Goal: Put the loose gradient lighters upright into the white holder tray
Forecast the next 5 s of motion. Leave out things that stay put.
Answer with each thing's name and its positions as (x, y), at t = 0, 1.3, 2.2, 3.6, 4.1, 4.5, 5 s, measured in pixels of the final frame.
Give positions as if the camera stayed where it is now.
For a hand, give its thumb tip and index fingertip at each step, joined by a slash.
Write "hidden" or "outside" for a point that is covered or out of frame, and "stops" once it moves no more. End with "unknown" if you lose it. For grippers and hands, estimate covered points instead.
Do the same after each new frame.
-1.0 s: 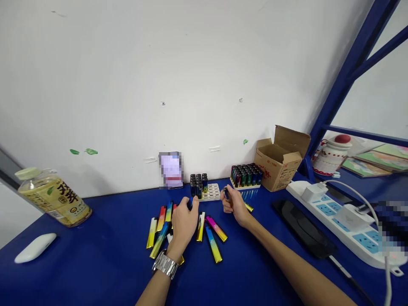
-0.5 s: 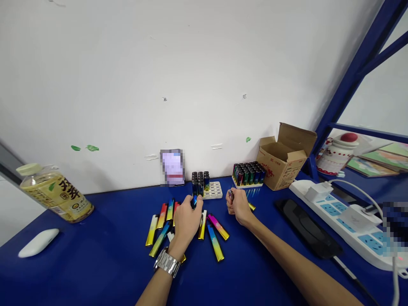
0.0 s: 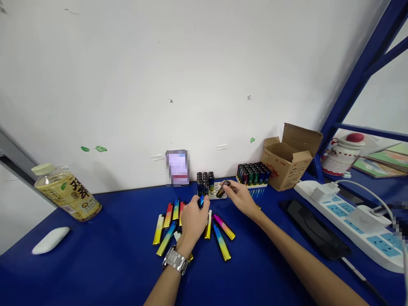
pink-yellow gradient lighter: (224, 227) (224, 227) (224, 227) (215, 204) (233, 194) (229, 187) (225, 180)
blue-yellow gradient lighter: (201, 201) (215, 188) (211, 188) hidden hidden hidden hidden
left hand: (205, 196)/(202, 205) (196, 198)/(197, 193) (199, 197)/(199, 196) (196, 211)/(190, 200) stops
right hand: (223, 186)/(221, 191) (220, 186)/(218, 185) (215, 189)/(213, 188) (210, 205)/(209, 203) (231, 180)/(229, 197) unknown

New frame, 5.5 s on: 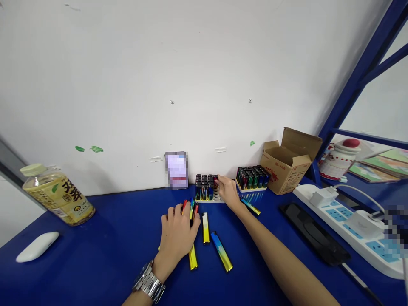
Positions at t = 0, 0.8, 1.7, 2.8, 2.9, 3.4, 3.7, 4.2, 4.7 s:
white-yellow gradient lighter: (206, 229) (205, 215) (222, 184) (228, 186) (225, 184) (222, 184) (219, 185) stops
blue-yellow gradient lighter: (222, 252) (222, 252) (222, 252) (222, 252) (222, 252) (222, 252) (222, 252) (222, 252) (232, 258)
right hand: (218, 179)/(215, 185) (206, 212)/(210, 219) (219, 190)/(223, 193) (229, 182)/(222, 188) (222, 183)/(222, 186) (220, 185)/(218, 184) (220, 188)/(217, 179) (219, 186)/(215, 186) (226, 246)/(236, 237)

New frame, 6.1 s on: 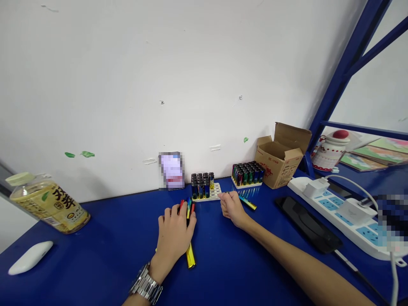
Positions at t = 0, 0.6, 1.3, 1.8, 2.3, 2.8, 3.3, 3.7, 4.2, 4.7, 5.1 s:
blue-yellow gradient lighter: (224, 201) (224, 198) (215, 183) hidden hidden hidden hidden hidden hidden hidden hidden
teal-yellow gradient lighter: (248, 202) (248, 202) (242, 201) (239, 200) (226, 184) (232, 193) (224, 194) (221, 184) (213, 186) hidden hidden
red-yellow gradient lighter: (193, 209) (193, 209) (193, 209) (193, 209) (193, 209) (193, 209) (193, 209) (193, 209) (193, 209) (206, 221) (215, 206)
red-yellow gradient lighter: (182, 204) (182, 204) (182, 204) (182, 204) (182, 204) (182, 204) (182, 204) (182, 204) (184, 207) (201, 212) (222, 218)
blue-yellow gradient lighter: (189, 208) (189, 208) (189, 208) (189, 208) (189, 208) (189, 208) (189, 208) (189, 208) (189, 208) (198, 208) (205, 208)
white-yellow gradient lighter: (190, 255) (190, 255) (190, 255) (190, 255) (190, 255) (190, 255) (190, 255) (190, 255) (195, 263) (205, 272) (206, 264)
left hand: (192, 212)/(186, 202) (191, 212)/(186, 202) (192, 212)/(187, 203) (191, 212)/(187, 203) (191, 212)/(187, 203) (191, 212)/(187, 202) (191, 213)/(187, 202) (191, 213)/(187, 203) (194, 216)/(189, 206) (195, 211)/(200, 208) (211, 263)/(204, 227)
right hand: (217, 193)/(228, 203) (221, 186)/(219, 199) (210, 182)/(216, 189) (239, 200)/(238, 196) (223, 180)/(219, 186) (229, 184)/(231, 196) (225, 183)/(221, 193) (219, 185)/(218, 187) (217, 189)/(212, 187) (204, 212)/(203, 211) (213, 213)/(210, 213)

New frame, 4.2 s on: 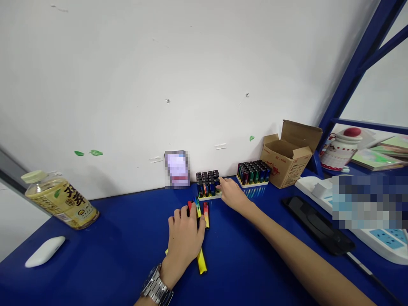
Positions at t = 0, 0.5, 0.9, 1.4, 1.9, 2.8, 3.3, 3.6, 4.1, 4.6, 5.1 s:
red-yellow gradient lighter: (207, 215) (212, 222) (218, 205) (230, 199) (234, 196) (240, 191) (240, 190) (233, 186) (224, 186) (220, 186) (218, 186)
red-yellow gradient lighter: (189, 206) (208, 213) (228, 219) stops
blue-yellow gradient lighter: (198, 208) (204, 206) (210, 208) stops
blue-yellow gradient lighter: hidden hidden (199, 239) (211, 211) (214, 209) (210, 221) (210, 222) (210, 221) (209, 219) (202, 219) (198, 217)
white-yellow gradient lighter: hidden hidden (192, 229) (203, 204) (212, 200) hidden hidden hidden hidden (208, 214) (208, 214)
white-yellow gradient lighter: (201, 261) (213, 271) (213, 262) (216, 229) (216, 228) (215, 222) stops
left hand: (200, 214)/(195, 204) (202, 210)/(206, 206) (218, 261)/(210, 225) (221, 236)/(222, 206) (221, 233)/(227, 210) (215, 221)/(217, 207) (216, 222)/(212, 215) (216, 221)/(212, 217) (213, 218)/(214, 206) (209, 216)/(209, 205) (205, 214)/(204, 212)
right hand: (222, 187)/(217, 185) (210, 210)/(208, 209) (219, 211)/(216, 211) (228, 202)/(226, 201) unknown

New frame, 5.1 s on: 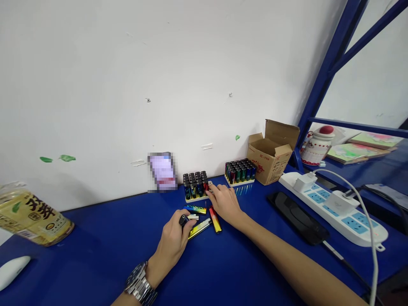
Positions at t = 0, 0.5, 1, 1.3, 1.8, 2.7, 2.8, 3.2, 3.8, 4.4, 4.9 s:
blue-yellow gradient lighter: (184, 221) (197, 203) (230, 188) (229, 189) (224, 186) (211, 178) (210, 178) (205, 180) hidden hidden hidden
white-yellow gradient lighter: (193, 218) (193, 218) (193, 218) (193, 218) (193, 218) (188, 225) (188, 224) (187, 228) (184, 214) (223, 186) (222, 186)
left hand: (191, 218)/(191, 215) (189, 217)/(191, 204) (190, 214)/(193, 213) (191, 214)/(194, 214) (191, 214)/(193, 216) (195, 222)/(196, 220) (194, 219)/(195, 220) (193, 220)/(193, 219) (197, 217)/(193, 211) (198, 217)/(200, 207) (197, 215)/(199, 208)
right hand: (209, 191)/(210, 190) (204, 205)/(196, 199) (219, 185)/(231, 195) (221, 186)/(231, 195) (223, 179)/(220, 190) (211, 178)/(209, 179) (211, 178)/(209, 177) (202, 199)/(208, 209) (191, 204)/(188, 204) (223, 176)/(225, 188) (223, 177)/(224, 190)

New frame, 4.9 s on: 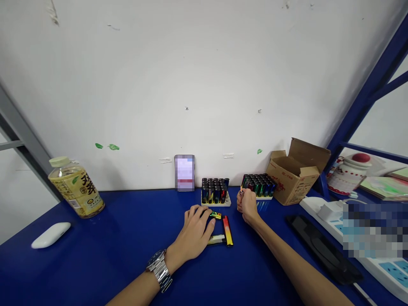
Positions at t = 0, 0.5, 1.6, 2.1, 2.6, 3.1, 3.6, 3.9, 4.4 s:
blue-yellow gradient lighter: (215, 215) (215, 215) (210, 211) (219, 199) (231, 197) (242, 195) (239, 190) (234, 190) (231, 189)
white-yellow gradient lighter: (242, 195) (237, 189) (229, 188) hidden hidden hidden hidden hidden hidden
white-yellow gradient lighter: (216, 239) (216, 239) (216, 239) (216, 239) (216, 239) (216, 239) (213, 231) (212, 226) (211, 224)
left hand: (213, 219)/(214, 213) (213, 219)/(215, 214) (206, 211)/(208, 209) (204, 210)/(204, 201) (210, 215)/(213, 224) (213, 220)/(214, 227) (212, 230)/(211, 233) (212, 225)/(210, 228) (214, 223)/(210, 226)
right hand: (241, 187)/(241, 200) (235, 185)/(231, 185) (229, 191)/(227, 186) (218, 202)/(217, 200) unknown

